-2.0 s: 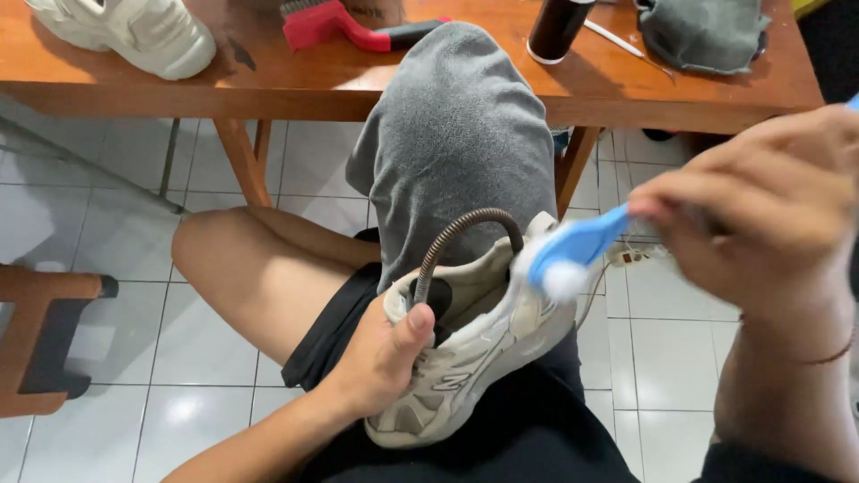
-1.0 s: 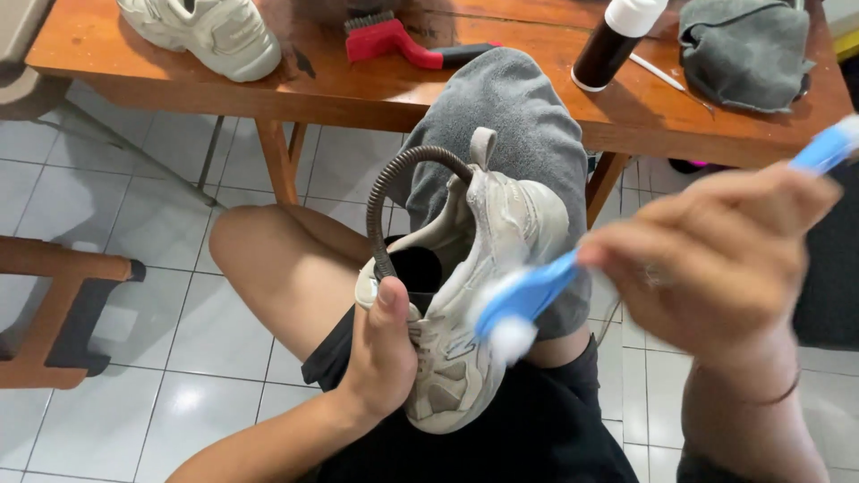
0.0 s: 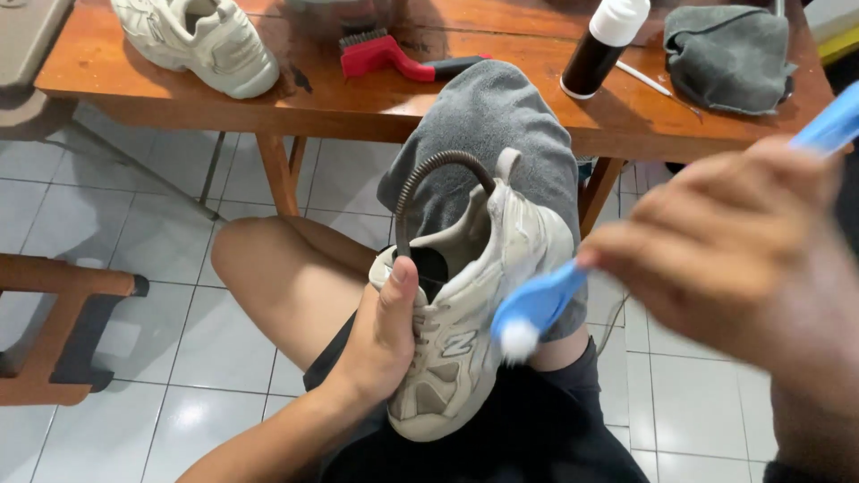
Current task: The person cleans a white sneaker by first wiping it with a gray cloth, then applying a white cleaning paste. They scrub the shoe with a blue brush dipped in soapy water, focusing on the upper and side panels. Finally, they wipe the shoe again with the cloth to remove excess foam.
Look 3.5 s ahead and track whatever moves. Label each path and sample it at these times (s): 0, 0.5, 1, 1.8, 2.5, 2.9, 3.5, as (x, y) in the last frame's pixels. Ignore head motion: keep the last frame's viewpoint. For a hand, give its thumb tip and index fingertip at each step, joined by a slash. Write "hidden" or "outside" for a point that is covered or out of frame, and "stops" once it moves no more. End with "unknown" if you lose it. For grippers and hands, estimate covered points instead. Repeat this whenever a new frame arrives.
white sneaker with spring shoe tree inside: (472, 309) (476, 298) (447, 321) (455, 311) (461, 322) (470, 318) (458, 280)
blue double-ended brush: (685, 215) (600, 264) (660, 218) (664, 162) (666, 217) (670, 250) (576, 245)
left hand: (403, 255)/(417, 303) (399, 260)/(416, 312) (384, 286)/(451, 255) (383, 281)/(451, 254) (417, 302)/(462, 268) (433, 317)/(462, 256) (383, 270)/(392, 310)
right hand: (583, 243)/(611, 246) (545, 277)/(550, 275) (594, 221)/(614, 217) (583, 202)/(598, 204) (585, 225)/(612, 234) (581, 257)/(603, 253) (534, 248)/(554, 246)

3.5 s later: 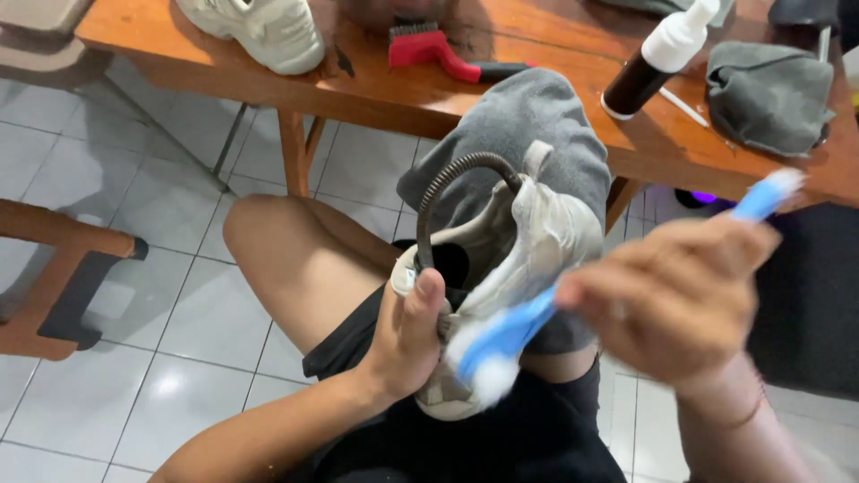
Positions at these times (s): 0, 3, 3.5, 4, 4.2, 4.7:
white sneaker with spring shoe tree inside: (499, 288) (562, 317) (581, 333) (604, 354) (594, 339) (580, 338)
blue double-ended brush: (624, 268) hidden hidden (751, 341) (736, 337) (755, 303)
left hand: (429, 269)/(425, 310) (539, 277)/(517, 319) (552, 283)/(520, 325) (569, 290)/(540, 329) (550, 281)/(532, 319) (529, 267)/(554, 315)

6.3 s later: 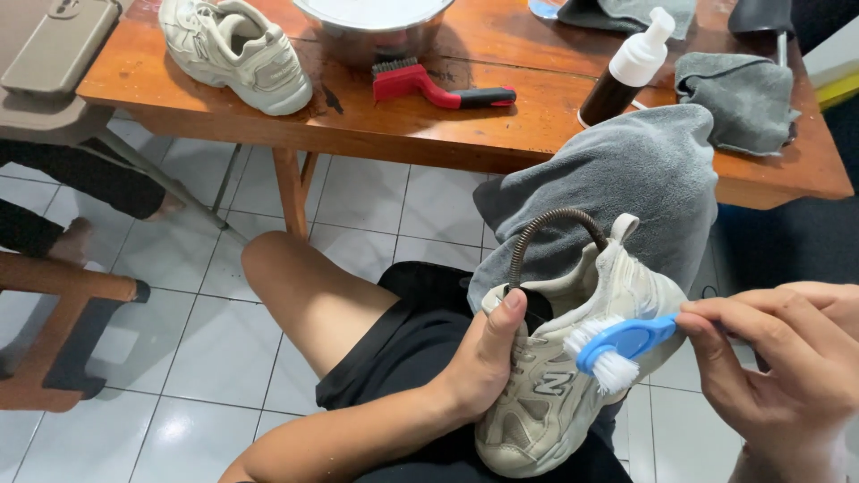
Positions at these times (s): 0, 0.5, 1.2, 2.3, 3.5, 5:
white sneaker with spring shoe tree inside: (574, 356) (562, 355) (556, 346) stops
blue double-ended brush: (741, 309) (754, 313) (722, 320) (745, 310) (741, 307) (782, 313)
left hand: (521, 290)/(549, 330) (511, 286)/(574, 285) (497, 276)/(576, 300) (503, 275)/(578, 303) (498, 273)/(575, 281) (503, 268)/(587, 288)
right hand: (675, 305)/(695, 310) (677, 309)/(688, 314) (646, 310)/(666, 312) (673, 295)/(683, 303) (675, 299)/(680, 306) (712, 297)/(726, 306)

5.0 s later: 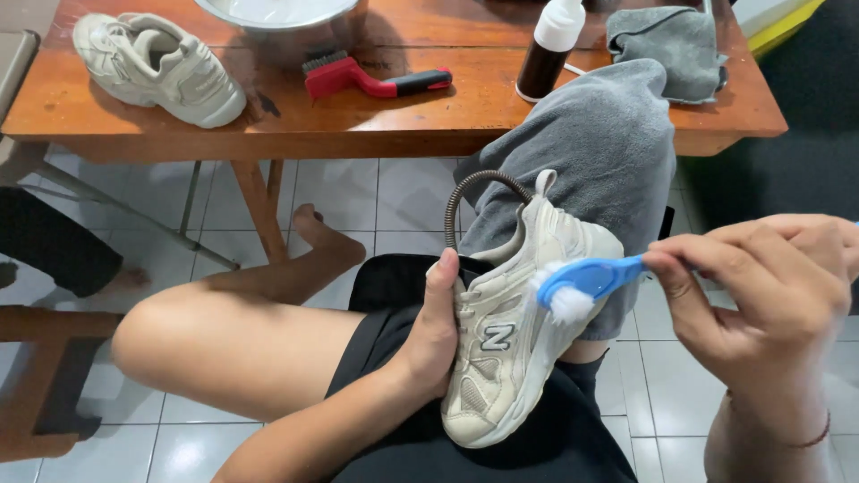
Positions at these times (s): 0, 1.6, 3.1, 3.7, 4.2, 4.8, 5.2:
white sneaker with spring shoe tree inside: (523, 319) (572, 344) (511, 303) (505, 308) (510, 308) (511, 310) (506, 314)
blue double-ended brush: (705, 255) (714, 340) (657, 299) (676, 287) stops
left hand: (447, 250)/(536, 258) (428, 163)/(433, 175) (482, 326)/(509, 312) (493, 339)/(519, 306) (492, 342)/(518, 312) stops
right hand: (642, 249)/(656, 256) (708, 354)/(698, 338) (602, 275)/(616, 292) (625, 271)/(636, 281) (623, 269)/(641, 285) (627, 266)/(643, 280) (632, 267)/(641, 282)

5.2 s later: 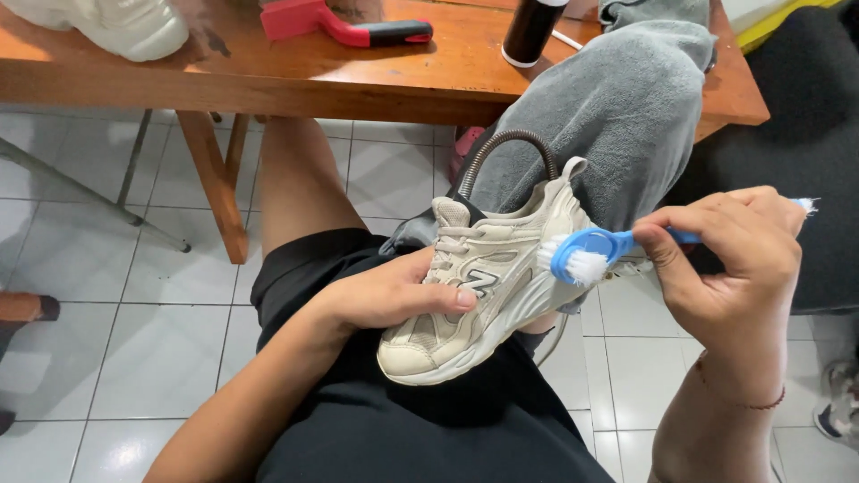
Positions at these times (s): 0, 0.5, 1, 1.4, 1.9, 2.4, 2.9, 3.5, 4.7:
blue double-ended brush: (682, 233) (684, 230) (685, 233) (682, 231) (686, 231) (687, 230) (689, 230) (690, 229) (714, 215)
right hand: (636, 218)/(644, 235) (639, 215)/(649, 233) (635, 218)/(648, 234) (646, 214)/(653, 228) (650, 215)/(656, 227) (652, 214)/(658, 228) (654, 214)/(659, 227) (653, 214)/(659, 227) (651, 198)/(662, 217)

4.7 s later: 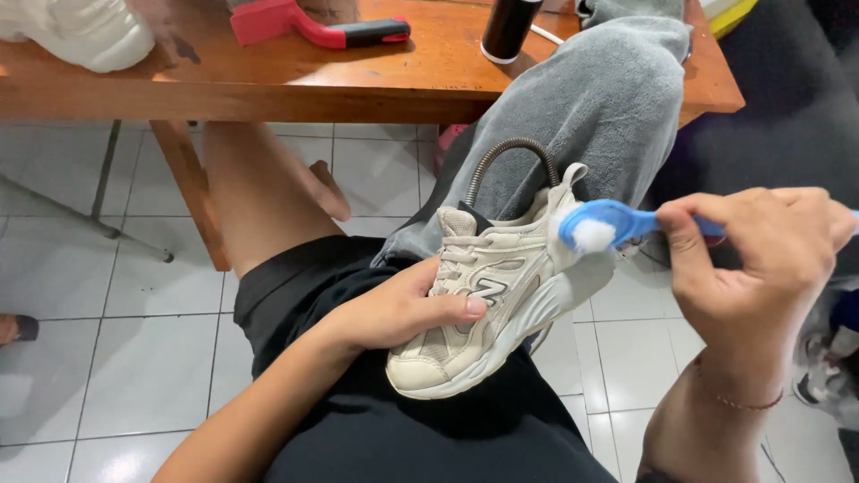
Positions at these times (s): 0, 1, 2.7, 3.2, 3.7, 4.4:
blue double-ended brush: (711, 221) (639, 254) (637, 239) (643, 242) (662, 235) (621, 260)
left hand: (480, 306)/(501, 286) (453, 261)/(472, 269) outside/(97, 90) (473, 273)/(493, 290) (479, 261)/(485, 280) (451, 276)/(491, 266)
right hand: (650, 206)/(661, 224) (602, 256)/(612, 246) (598, 239)/(609, 241) (597, 236)/(609, 240) (629, 222)/(635, 234) (578, 244)/(593, 243)

